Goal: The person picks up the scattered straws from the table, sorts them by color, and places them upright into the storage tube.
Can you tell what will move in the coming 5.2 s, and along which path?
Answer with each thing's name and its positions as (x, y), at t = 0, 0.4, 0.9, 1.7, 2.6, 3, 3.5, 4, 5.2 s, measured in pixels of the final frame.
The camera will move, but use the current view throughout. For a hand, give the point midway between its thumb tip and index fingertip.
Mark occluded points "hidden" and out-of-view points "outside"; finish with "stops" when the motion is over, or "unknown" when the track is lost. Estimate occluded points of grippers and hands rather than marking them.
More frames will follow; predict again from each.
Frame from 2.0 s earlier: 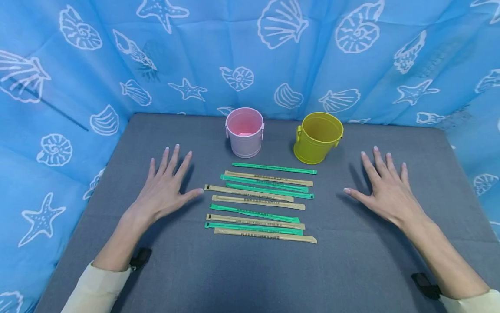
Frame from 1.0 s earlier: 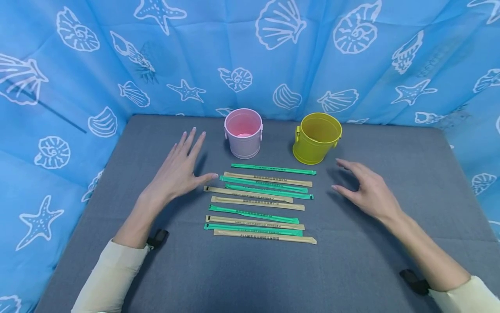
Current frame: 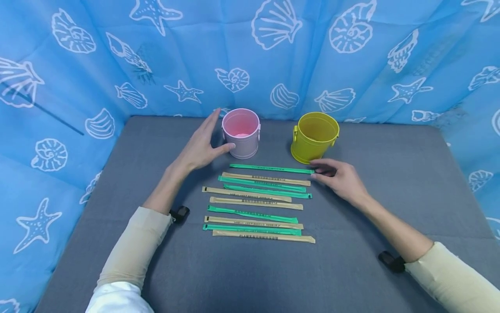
green wrapped straw: (272, 169) (272, 169) (272, 168) (272, 168) (284, 159) (290, 150) (293, 127) (287, 120) (266, 116)
left hand: (232, 127) (237, 123) (242, 121) stops
right hand: (316, 170) (312, 171) (307, 172) (305, 173) (319, 159) (328, 148) (331, 124) (320, 113) (288, 104)

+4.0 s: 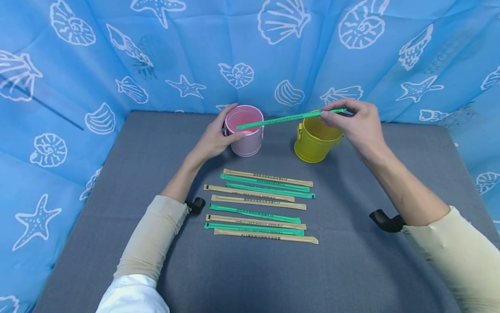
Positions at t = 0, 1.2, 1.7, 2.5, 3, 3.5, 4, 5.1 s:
green wrapped straw: (292, 118) (270, 114) (262, 117) stops
right hand: (327, 111) (294, 102) (283, 105) (290, 104) (297, 108) (306, 121) (312, 136) (306, 176)

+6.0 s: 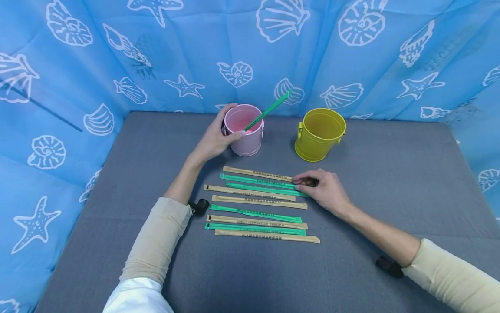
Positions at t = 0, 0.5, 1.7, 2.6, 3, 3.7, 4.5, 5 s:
green wrapped straw: (264, 183) (265, 183) (274, 171) (293, 132) (289, 118) (280, 115) (269, 111) (266, 114)
right hand: (299, 184) (294, 187) (305, 170) (326, 127) (316, 110) (302, 103) (285, 98) (280, 99)

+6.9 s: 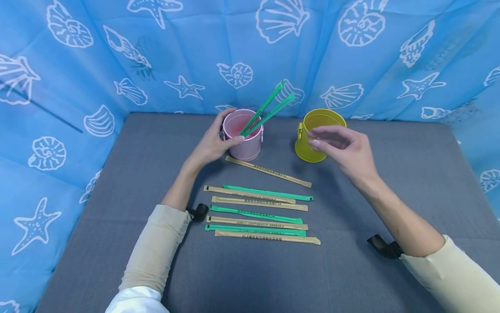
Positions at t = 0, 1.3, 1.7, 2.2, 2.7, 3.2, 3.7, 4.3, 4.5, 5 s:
green wrapped straw: (267, 193) (267, 193) (267, 193) (268, 193) (267, 192) (267, 192) (278, 180) (290, 157) (298, 147) (299, 130)
right hand: (318, 137) (308, 181) (304, 188) (300, 193) (297, 195) (299, 195) (308, 185) (327, 158) (334, 148) (333, 128)

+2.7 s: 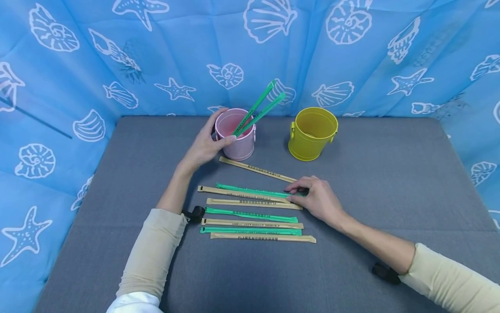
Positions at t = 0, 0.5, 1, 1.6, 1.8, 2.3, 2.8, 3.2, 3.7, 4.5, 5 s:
green wrapped straw: (261, 192) (261, 192) (271, 180) (282, 156) (289, 146) (290, 129) (285, 123) (279, 117) (262, 113) (255, 116) (256, 120)
right hand: (291, 195) (293, 194) (302, 184) (319, 156) (325, 146) (323, 126) (314, 115) (305, 103) (287, 98) (275, 101) (284, 109)

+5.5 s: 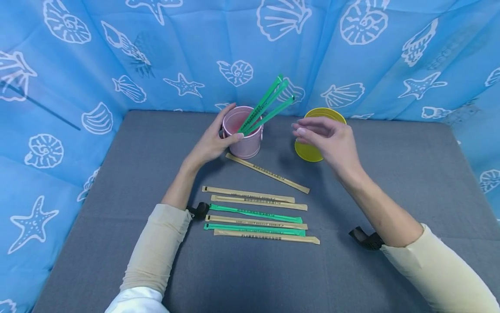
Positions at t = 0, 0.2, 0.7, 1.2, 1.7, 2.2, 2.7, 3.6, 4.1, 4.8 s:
green wrapped straw: (255, 214) (255, 214) (255, 214) (255, 214) (255, 214) (255, 214) (257, 215) (258, 212) (265, 199) (283, 163)
right hand: (303, 126) (307, 133) (309, 156) (308, 174) (303, 192) (294, 208) (288, 216) (288, 216) (296, 206) (321, 166)

